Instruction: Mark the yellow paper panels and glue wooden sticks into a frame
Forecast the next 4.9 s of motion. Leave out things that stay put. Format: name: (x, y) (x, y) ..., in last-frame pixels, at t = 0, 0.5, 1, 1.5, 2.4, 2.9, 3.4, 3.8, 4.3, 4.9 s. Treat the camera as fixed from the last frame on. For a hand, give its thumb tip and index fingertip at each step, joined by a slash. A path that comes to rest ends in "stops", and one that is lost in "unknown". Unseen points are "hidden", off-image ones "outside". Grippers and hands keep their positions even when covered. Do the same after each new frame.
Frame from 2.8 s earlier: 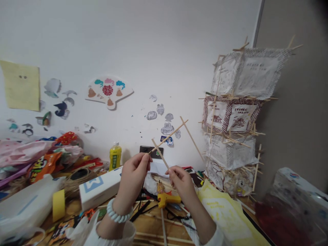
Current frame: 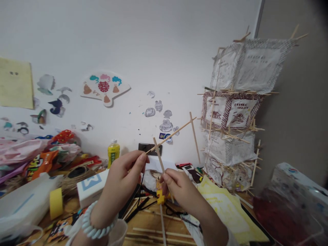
three-stick wooden frame: (174, 133) (174, 133) (174, 137) (174, 148) (180, 155) (181, 155) stops
left hand: (146, 155)/(148, 167) (147, 156)/(146, 170) (145, 153)/(143, 166) (146, 155)/(140, 168) (150, 154)/(146, 165) (157, 155)/(146, 165) (156, 155)/(148, 164) (158, 161)/(153, 151) (155, 161)/(163, 145) (155, 161)/(162, 145)
right hand: (162, 174)/(160, 186) (161, 174)/(160, 187) (162, 175)/(160, 186) (203, 153)/(201, 151) (208, 151)/(204, 156) (209, 151)/(206, 157) (212, 151)/(208, 156) stops

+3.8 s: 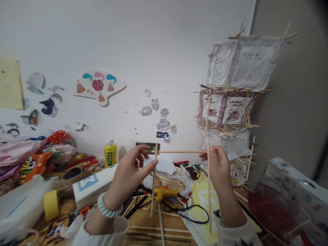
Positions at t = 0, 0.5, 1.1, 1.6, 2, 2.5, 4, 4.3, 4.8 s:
left hand: (155, 160)/(149, 150) (152, 160)/(159, 144) (151, 160)/(158, 144) stops

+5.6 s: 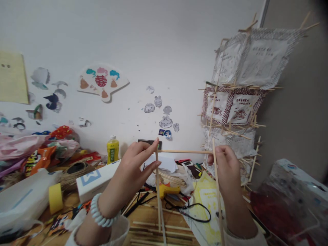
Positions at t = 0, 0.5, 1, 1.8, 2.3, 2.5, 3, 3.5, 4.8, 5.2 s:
right hand: (216, 147)/(214, 156) (215, 147)/(213, 155) (215, 147)/(213, 155) (207, 148)/(205, 151) (207, 151)/(202, 149) (207, 151)/(203, 150) (208, 147)/(207, 148) (208, 149)/(207, 149) (211, 149)/(209, 149) (211, 149)/(209, 149)

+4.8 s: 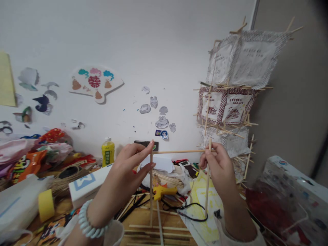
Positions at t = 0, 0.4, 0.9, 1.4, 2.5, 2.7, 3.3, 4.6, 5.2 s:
three-stick wooden frame: (179, 152) (179, 152) (184, 151) (185, 151) (187, 146) (188, 146) (187, 146) (185, 146) (185, 146)
left hand: (150, 161)/(157, 141) (149, 160)/(157, 141) (155, 162)/(162, 141) (156, 158)/(157, 139) (165, 162)/(166, 162) (169, 167)/(172, 165) (170, 166)/(172, 169) (165, 158)/(168, 161) (164, 158)/(167, 158)
right hand: (206, 149)/(204, 149) (205, 149)/(204, 149) (210, 146)/(210, 149) (214, 147)/(213, 149) (218, 147)/(216, 151) (214, 146)/(213, 151) (212, 147)/(210, 152) (212, 147)/(212, 153) (212, 147)/(213, 153)

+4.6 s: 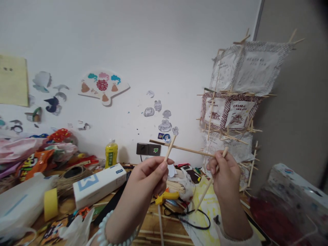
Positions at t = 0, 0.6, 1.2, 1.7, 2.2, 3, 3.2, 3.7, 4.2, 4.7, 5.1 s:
three-stick wooden frame: (190, 150) (189, 150) (188, 151) (186, 153) (185, 155) stops
left hand: (171, 162)/(173, 164) (170, 161)/(172, 162) (169, 160)/(170, 161) (166, 157)/(168, 161) (160, 154)/(152, 146) (156, 161)/(161, 144) (155, 162)/(161, 145) (155, 161)/(161, 144) stops
right hand: (216, 152)/(216, 158) (216, 153)/(217, 159) (215, 153)/(217, 159) (217, 151)/(210, 154) stops

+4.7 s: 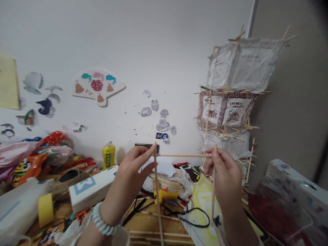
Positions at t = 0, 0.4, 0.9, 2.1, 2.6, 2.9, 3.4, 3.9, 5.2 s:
three-stick wooden frame: (182, 156) (183, 156) (185, 156) (188, 155) (189, 155) (189, 155) (190, 155) stops
left hand: (152, 161)/(159, 143) (153, 162)/(160, 143) (153, 162)/(161, 143) (160, 162)/(161, 143) (161, 163)/(164, 147) (161, 163)/(163, 147) (161, 162)/(163, 144) (161, 163)/(163, 145) (158, 162)/(162, 151)
right hand: (213, 151)/(206, 153) (213, 150)/(206, 153) (215, 151)/(208, 153) (219, 150)/(212, 151) (220, 149)/(212, 149) (220, 149)/(212, 149) (221, 149)/(213, 150) stops

